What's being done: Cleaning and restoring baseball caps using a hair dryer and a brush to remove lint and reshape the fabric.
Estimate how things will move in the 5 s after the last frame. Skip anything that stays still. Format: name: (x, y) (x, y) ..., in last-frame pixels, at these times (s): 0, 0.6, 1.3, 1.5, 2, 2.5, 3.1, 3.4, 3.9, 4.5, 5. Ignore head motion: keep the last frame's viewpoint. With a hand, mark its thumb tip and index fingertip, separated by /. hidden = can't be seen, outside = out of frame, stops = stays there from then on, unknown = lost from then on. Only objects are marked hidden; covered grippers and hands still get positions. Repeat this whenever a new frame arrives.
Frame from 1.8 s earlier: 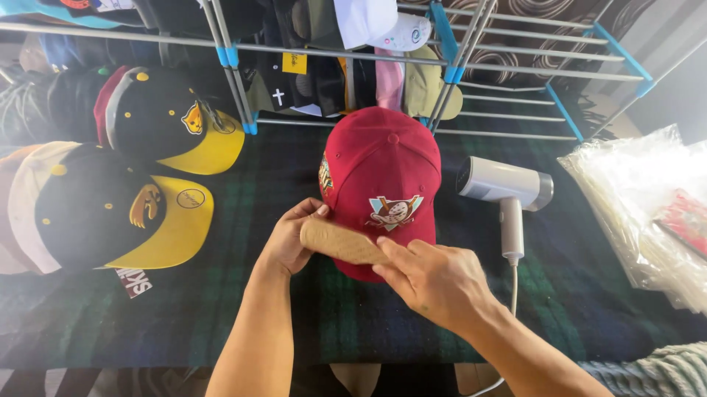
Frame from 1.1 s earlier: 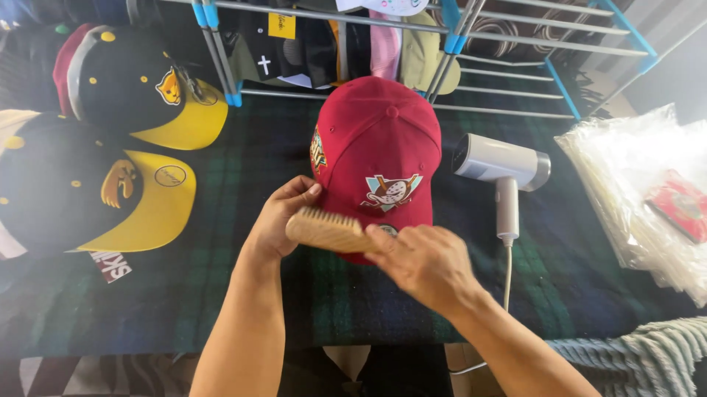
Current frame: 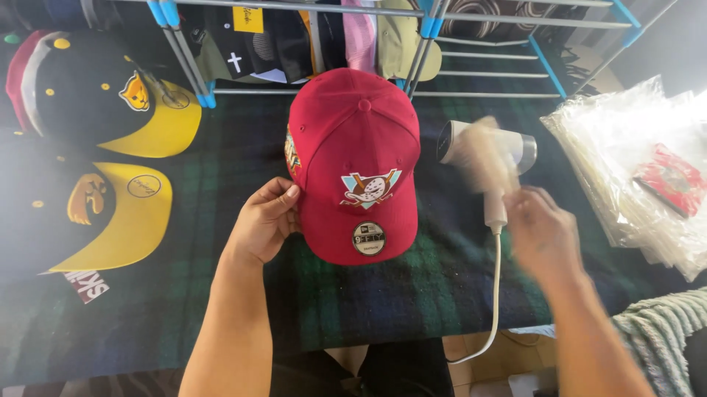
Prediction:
wooden brush: (490, 161) (440, 204) (445, 212) (433, 239) (441, 224) (465, 191) (356, 286) (329, 308) (281, 294) (298, 188) (308, 144)
left hand: (296, 188)/(293, 198) (295, 189)/(298, 193) (295, 188)/(291, 198) (294, 188)/(292, 197) (295, 188)/(292, 197) (295, 188)/(290, 197) (296, 188)/(292, 198) (296, 187)/(293, 197) (216, 166)/(297, 195) (204, 259)/(236, 228) (321, 181)/(275, 135)
right hand: (516, 204)/(508, 208) (462, 241)/(461, 238) (476, 241)/(480, 245) (471, 263)/(468, 244) (471, 254)/(473, 247) (487, 230)/(491, 224) (393, 316)/(395, 286) (369, 330)/(366, 298) (316, 307)/(325, 290) (333, 244)/(341, 217) (432, 145)/(430, 133)

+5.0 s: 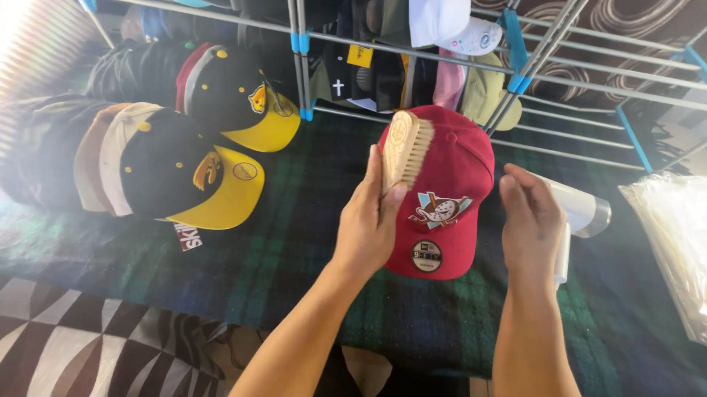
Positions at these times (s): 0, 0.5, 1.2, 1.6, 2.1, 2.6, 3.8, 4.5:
wooden brush: (402, 157) (355, 184) (429, 126) (349, 146) (371, 175) (402, 262) (444, 261) (474, 268)
left hand: (407, 189)/(376, 145) (356, 196)/(345, 185) (418, 139)/(415, 112) (348, 170)/(335, 153) (368, 201)/(353, 179) (383, 292)/(387, 252) (356, 272)/(349, 253) (382, 258)/(386, 249)
right hand: (508, 181)/(507, 171) (500, 174)/(487, 167) (493, 179)/(478, 171) (494, 183)/(479, 176) (495, 183)/(476, 182) (498, 184)/(479, 194) (479, 308)/(474, 269) (494, 315)/(497, 282)

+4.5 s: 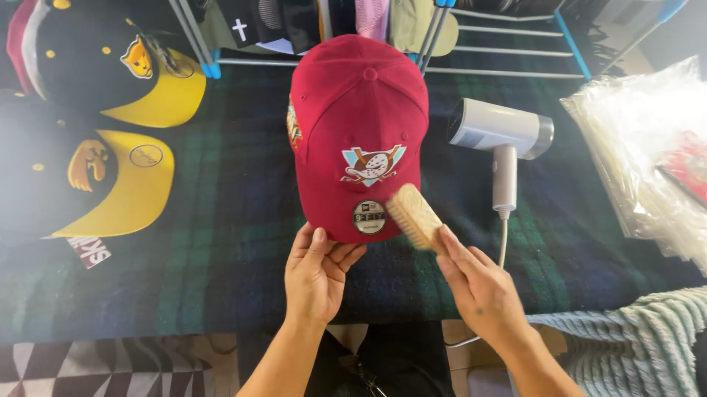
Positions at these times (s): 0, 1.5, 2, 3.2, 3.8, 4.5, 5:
red baseball cap: (359, 138) (359, 143) (370, 107) (365, 117) (354, 91) (363, 100) (356, 100)
wooden brush: (419, 219) (432, 156) (523, 110) outside outside (469, 46) (421, 157)
left hand: (320, 230)/(324, 219) (336, 230)/(333, 213) (346, 178)/(328, 172) (293, 57)/(296, 42) (296, 50)/(298, 51) (285, 93)/(293, 74) (347, 176)/(345, 162)
right hand: (444, 264)/(443, 230) (441, 178)/(434, 165) (497, 156)/(499, 164) (426, 32)/(458, 19) (397, 48)/(414, 46) (429, 90)/(440, 103) (418, 179)/(439, 181)

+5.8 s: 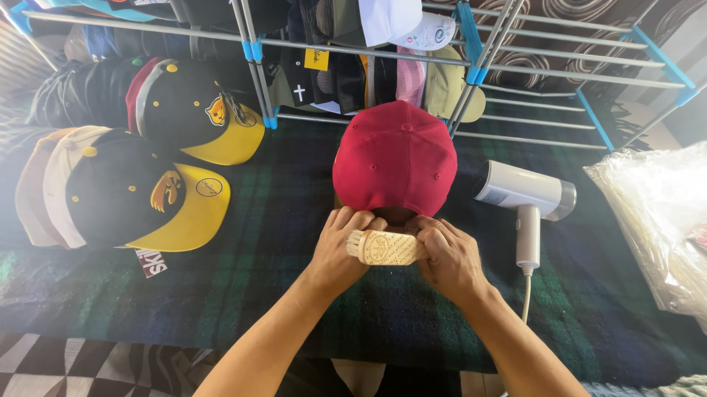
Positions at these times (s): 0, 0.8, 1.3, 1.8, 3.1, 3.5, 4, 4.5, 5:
wooden brush: (387, 247) (344, 206) (342, 214) (433, 117) (322, 225) (329, 112) (330, 145) (323, 182) (339, 190)
left hand: (387, 236)/(382, 230) (278, 212)/(280, 201) (231, 167)/(236, 158) (258, 180)/(272, 178) (242, 186)/(257, 181) (246, 185)/(257, 180) (241, 186)/(255, 181) (243, 211)/(260, 203) (342, 213)/(323, 188)
right hand: (411, 239)/(419, 246) (375, 247)/(374, 220) (382, 248)/(370, 221) (463, 137)/(461, 125) (376, 253)/(350, 219) (344, 128)/(347, 131) (361, 180)/(362, 165) (353, 224)/(360, 213) (438, 191)/(429, 196)

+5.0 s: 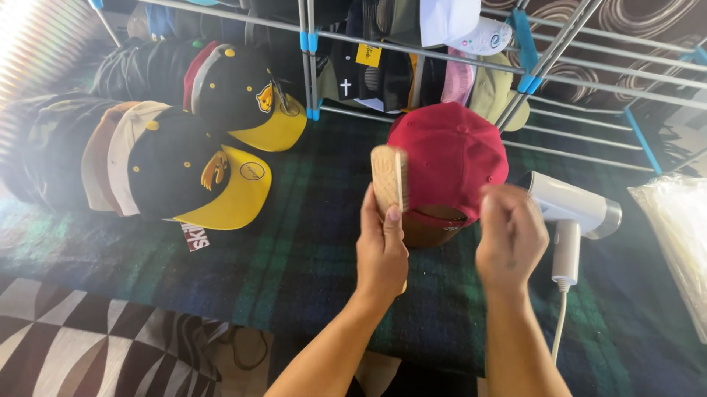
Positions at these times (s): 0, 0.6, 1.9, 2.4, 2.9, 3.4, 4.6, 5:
wooden brush: (389, 185) (372, 167) (359, 182) (370, 158) (384, 184) (380, 205) (488, 117) (479, 107)
left hand: (391, 208)/(371, 182) (359, 169)/(359, 167) (353, 173)/(349, 190) (360, 171)/(355, 157) (385, 207)/(366, 183) (386, 238)/(363, 212) (469, 133)/(471, 120) (464, 119)/(455, 118)
right hand: (494, 195)/(483, 200) (507, 195)/(507, 193) (502, 196)/(499, 197) (505, 198)/(501, 198) (501, 198)/(498, 199) stops

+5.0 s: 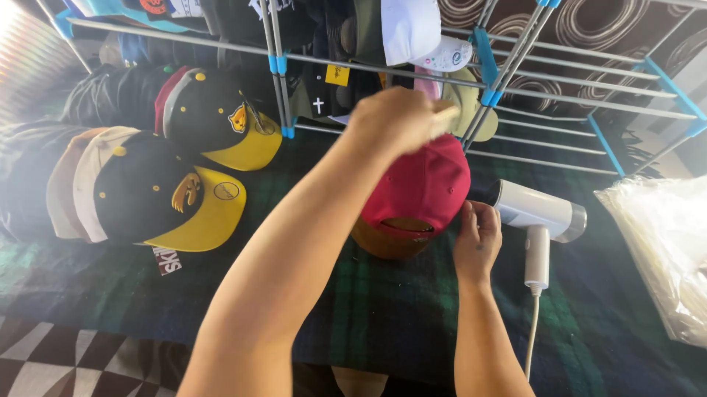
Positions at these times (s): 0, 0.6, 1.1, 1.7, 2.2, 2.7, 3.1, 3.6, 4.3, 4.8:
wooden brush: (441, 118) (354, 151) (340, 214) (409, 203) (398, 253) (446, 152) (462, 148) (406, 197) (379, 179) (388, 239)
left hand: (427, 129)/(419, 129) (353, 179)/(339, 153) (357, 236)/(345, 229) (346, 201)/(341, 186) (349, 204)/(345, 184) (353, 204)/(347, 184) (351, 205)/(348, 185) (351, 203)/(349, 185) (317, 197)/(347, 193) (296, 196)/(325, 186)
right hand: (468, 205)/(465, 206) (468, 206)/(464, 208) (380, 296)/(380, 239) (431, 234)/(453, 217) (427, 272)/(424, 243) (468, 186)/(476, 161) (475, 180)/(483, 140) (438, 228)/(434, 204) (424, 214)/(413, 169) (415, 268)/(413, 248)

